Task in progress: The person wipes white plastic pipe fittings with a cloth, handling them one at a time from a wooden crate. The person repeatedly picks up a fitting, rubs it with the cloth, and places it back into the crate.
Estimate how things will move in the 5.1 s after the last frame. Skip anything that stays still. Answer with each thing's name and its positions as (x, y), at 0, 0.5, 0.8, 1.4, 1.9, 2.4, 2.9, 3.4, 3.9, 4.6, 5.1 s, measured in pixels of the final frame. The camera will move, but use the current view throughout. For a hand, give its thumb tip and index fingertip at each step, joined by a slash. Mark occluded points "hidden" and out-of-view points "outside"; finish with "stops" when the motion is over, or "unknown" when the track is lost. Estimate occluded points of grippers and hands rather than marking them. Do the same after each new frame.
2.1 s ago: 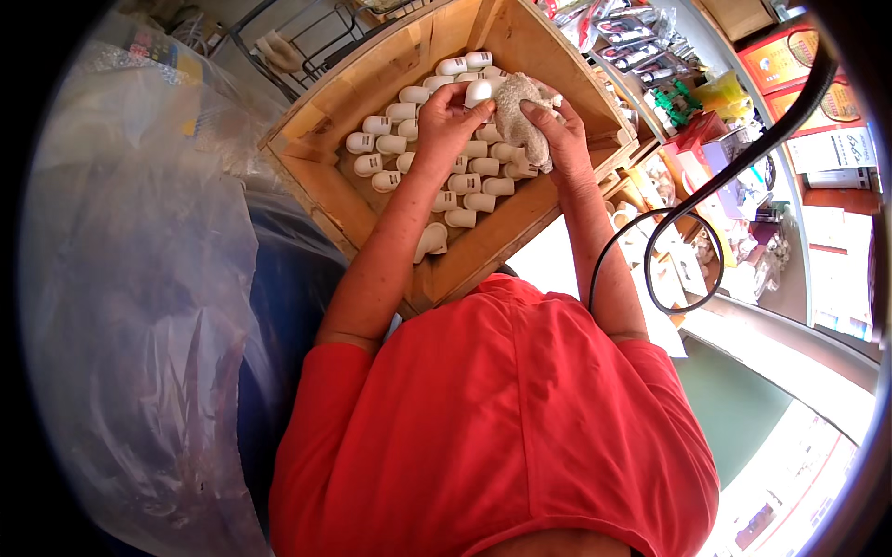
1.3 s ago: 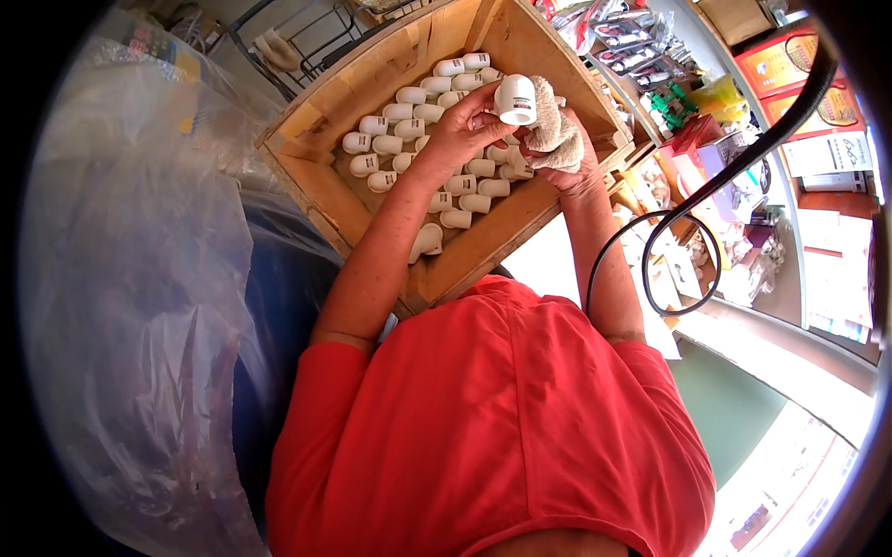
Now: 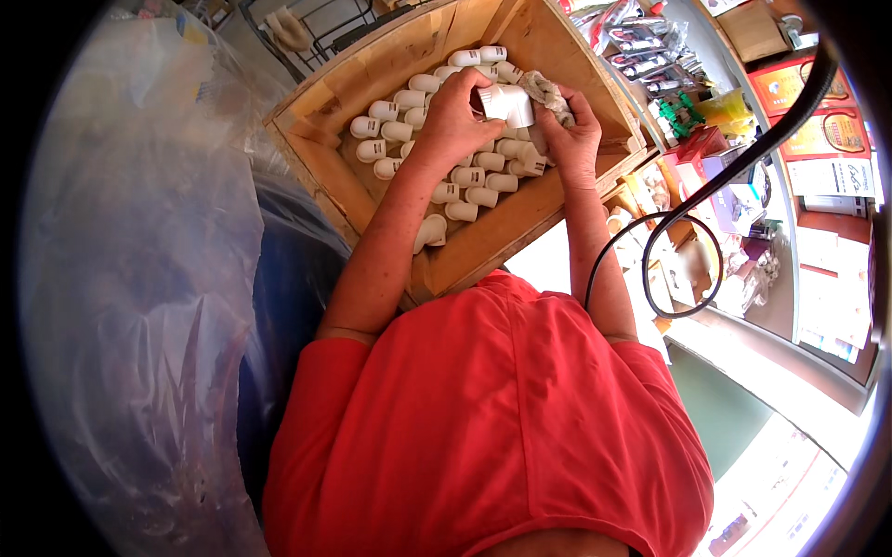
white plastic elbow pipe fitting: (505, 104) (486, 100) (487, 95) (493, 102) (506, 101) (510, 111) (504, 111) (506, 110) (499, 104) (464, 63) (456, 78)
beige knitted cloth: (545, 97) (523, 113) (533, 110) (546, 105) (561, 109) (554, 103) (539, 106) (564, 101) (546, 81) (520, 50) (490, 68)
left hand: (500, 121)/(489, 89) (491, 114)/(474, 85) (494, 109)/(475, 80) (498, 117)/(489, 84) (513, 116)/(495, 84) (520, 119)/(512, 89) (514, 129)/(510, 92) (511, 130)/(514, 93) (511, 121)/(504, 85) (479, 70)/(466, 42) (466, 90)/(457, 57)
right hand: (539, 105)/(547, 90) (524, 124)/(527, 99) (535, 114)/(545, 96) (543, 111)/(552, 94) (576, 101)/(574, 91) (560, 103)/(564, 87) (543, 110)/(552, 90) (570, 96)/(575, 87) (558, 71)/(553, 61) (530, 46)/(534, 36) (498, 71)/(496, 47)

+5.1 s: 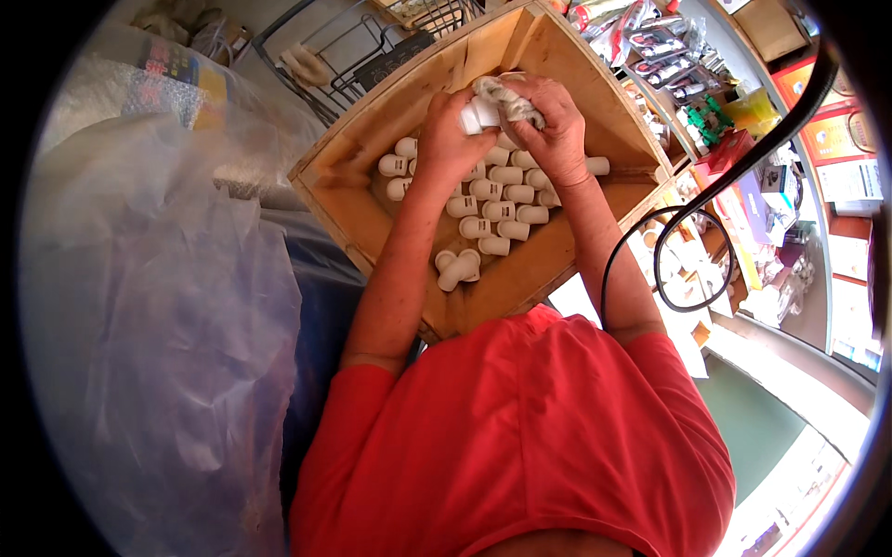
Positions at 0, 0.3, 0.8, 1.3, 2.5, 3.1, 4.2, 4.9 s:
white plastic elbow pipe fitting: (478, 116) (461, 101) (481, 118) (486, 122) (472, 97) (482, 98) (467, 96) (506, 137)
beige knitted cloth: (510, 106) (532, 89) (514, 97) (522, 93) (525, 93) (541, 89) (527, 95) (530, 107)
left hand: (489, 127)/(477, 94) (489, 117)/(467, 86) (499, 133)/(480, 96) (493, 114)/(493, 95) (450, 93)/(473, 86) (458, 94)/(483, 85) (464, 97)/(457, 80) (501, 145)/(502, 100)
right hand: (519, 108)/(513, 84) (549, 82)/(546, 69) (511, 101)/(521, 80) (517, 99)/(529, 76) (526, 110)/(534, 84) (536, 100)/(548, 79) (528, 117)/(529, 86) (529, 114)/(527, 94)

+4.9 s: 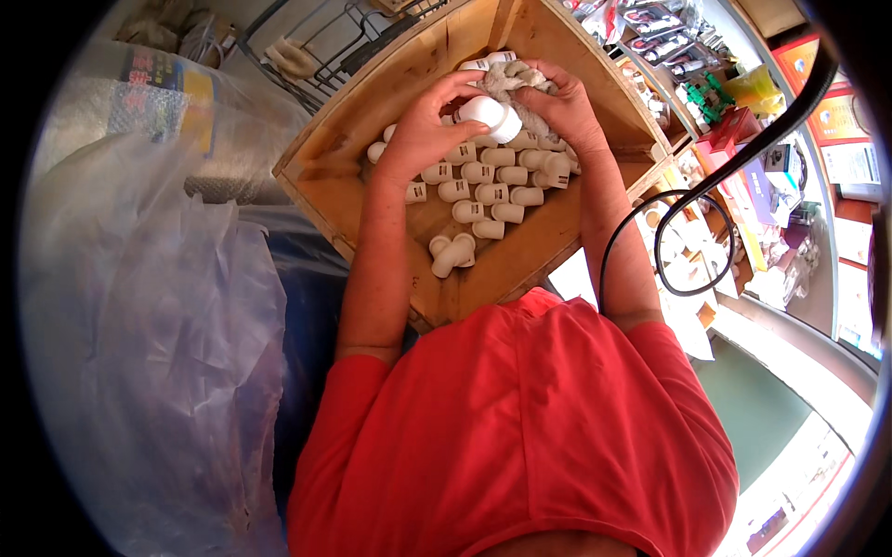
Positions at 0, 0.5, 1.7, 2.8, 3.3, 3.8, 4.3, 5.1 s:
white plastic elbow pipe fitting: (491, 118) (478, 79) (484, 91) (505, 121) (514, 134) (506, 134) (497, 136) (488, 122)
beige knitted cloth: (516, 86) (524, 86) (539, 75) (546, 103) (550, 107) (545, 106) (537, 110) (513, 93)
left hand: (486, 127)/(484, 81) (457, 84)/(471, 72) (485, 105)/(476, 77) (477, 87)/(500, 90) (486, 108)/(509, 108) (481, 108)/(498, 101) (476, 117)/(495, 102) (481, 101)/(474, 104)
right hand: (515, 93)/(512, 73) (520, 78)/(510, 71) (540, 70)/(543, 64) (545, 77)/(514, 74) (546, 83)/(509, 73) (543, 84)/(512, 76) (536, 95)/(510, 83) (509, 105)/(509, 81)

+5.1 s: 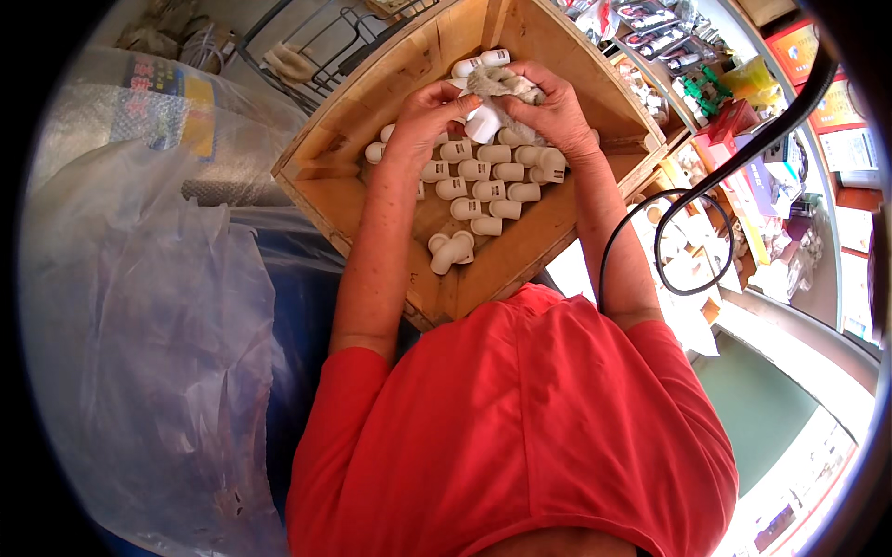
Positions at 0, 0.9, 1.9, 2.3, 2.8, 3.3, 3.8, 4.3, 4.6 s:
white plastic elbow pipe fitting: (481, 118) (466, 90) (464, 80) (469, 88) (460, 70) (452, 67) (470, 85) (497, 111) (502, 97)
beige knitted cloth: (505, 89) (505, 81) (529, 90) (511, 82) (500, 86) (509, 99) (509, 81) (544, 104) (546, 99)
left hand: (474, 98)/(467, 102) (455, 80)/(448, 84) (435, 76)/(447, 66) (457, 79)/(461, 68) (448, 76)/(453, 71) (433, 74)/(439, 73) (476, 88)/(460, 78) (465, 100)/(481, 84) (466, 84)/(500, 86)
right hand: (501, 101)/(500, 77) (511, 96)/(508, 66) (524, 86)/(521, 66) (512, 100)/(512, 70) (497, 107)/(500, 72) (507, 109)/(510, 81) (510, 97)/(519, 67) (540, 82)/(518, 84) (537, 81)/(521, 77)

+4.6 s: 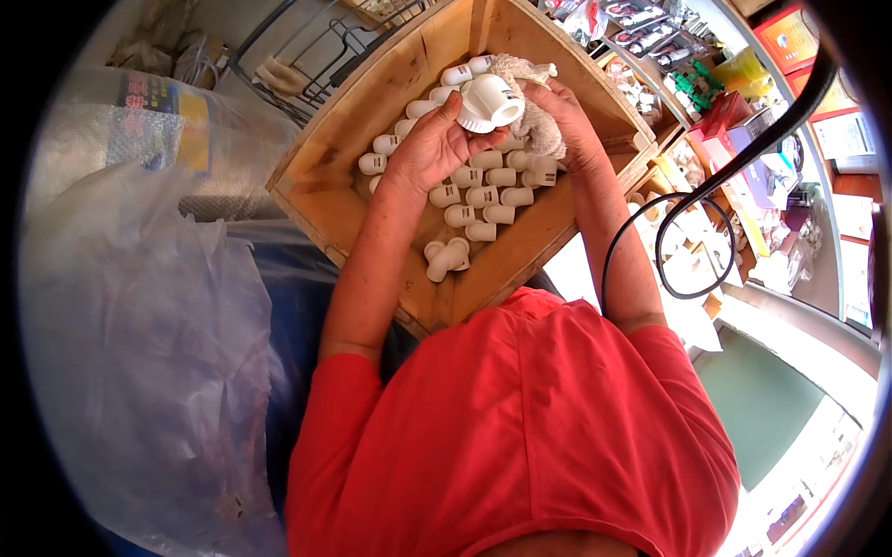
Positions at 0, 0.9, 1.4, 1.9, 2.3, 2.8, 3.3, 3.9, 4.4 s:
white plastic elbow pipe fitting: (489, 103) (474, 90) (468, 80) (466, 78) (480, 93) (452, 78) (456, 97) (469, 128) (477, 102)
beige knitted cloth: (534, 103) (517, 103) (523, 90) (496, 101) (526, 86) (488, 103) (486, 107) (501, 109) (522, 115)
left hand: (452, 92)/(487, 93) (465, 102)/(478, 97) (451, 90)/(480, 91) (455, 95)/(473, 99) (480, 102)/(471, 103) (448, 89)/(439, 95) (467, 116)/(443, 90) (462, 139)/(466, 109) (467, 122)/(467, 85)
right hand: (523, 86)/(508, 83) (508, 96)/(504, 83) (519, 84)/(516, 74) (498, 112)/(501, 86) (520, 88)/(530, 69) (499, 121)/(491, 88) (500, 126)/(481, 96) (503, 119)/(498, 93) (509, 105)/(500, 88)

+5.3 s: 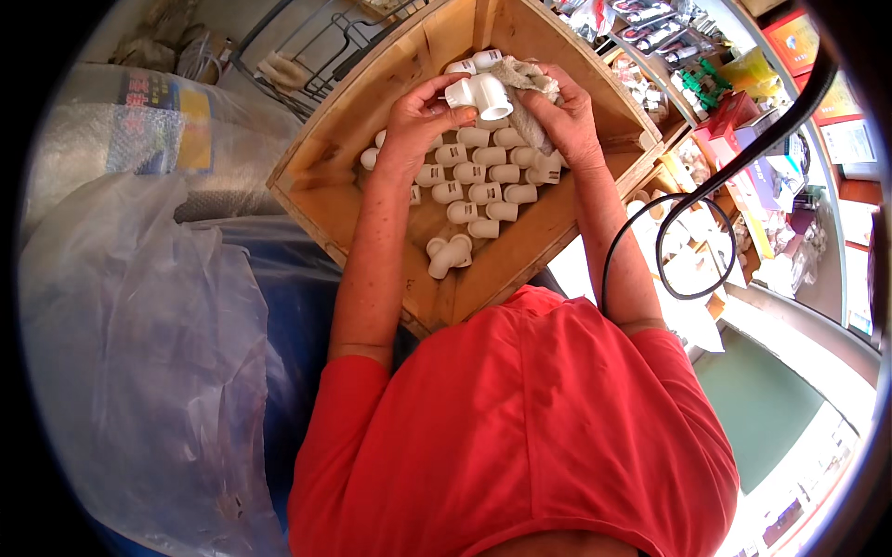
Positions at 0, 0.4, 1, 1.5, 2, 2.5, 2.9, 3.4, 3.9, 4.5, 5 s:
white plastic elbow pipe fitting: (479, 96) (452, 82) (471, 97) (457, 79) (471, 74) (457, 71) (471, 79) (457, 69) (475, 76) (467, 70) (453, 66)
beige knitted cloth: (527, 95) (526, 96) (516, 98) (496, 109) (503, 102) (503, 104) (506, 106) (491, 114) (506, 105) (503, 102) (536, 92)
left hand: (471, 111)/(467, 81) (457, 99)/(437, 76) (486, 112)/(476, 75) (463, 95)/(438, 69) (472, 101)/(458, 65) (461, 96)/(442, 60) (474, 105)/(464, 68) (459, 91)/(433, 66) (476, 104)/(463, 68) (469, 96)/(449, 61) (456, 90)/(429, 59)
right hand: (522, 94)/(521, 72) (528, 96)/(524, 73) (509, 99)/(517, 80) (499, 125)/(503, 100) (502, 108)/(505, 79) (501, 109)/(505, 82) (502, 108)/(508, 85) (496, 124)/(491, 101) (503, 107)/(506, 81) (504, 110)/(503, 85) (533, 90)/(546, 69)

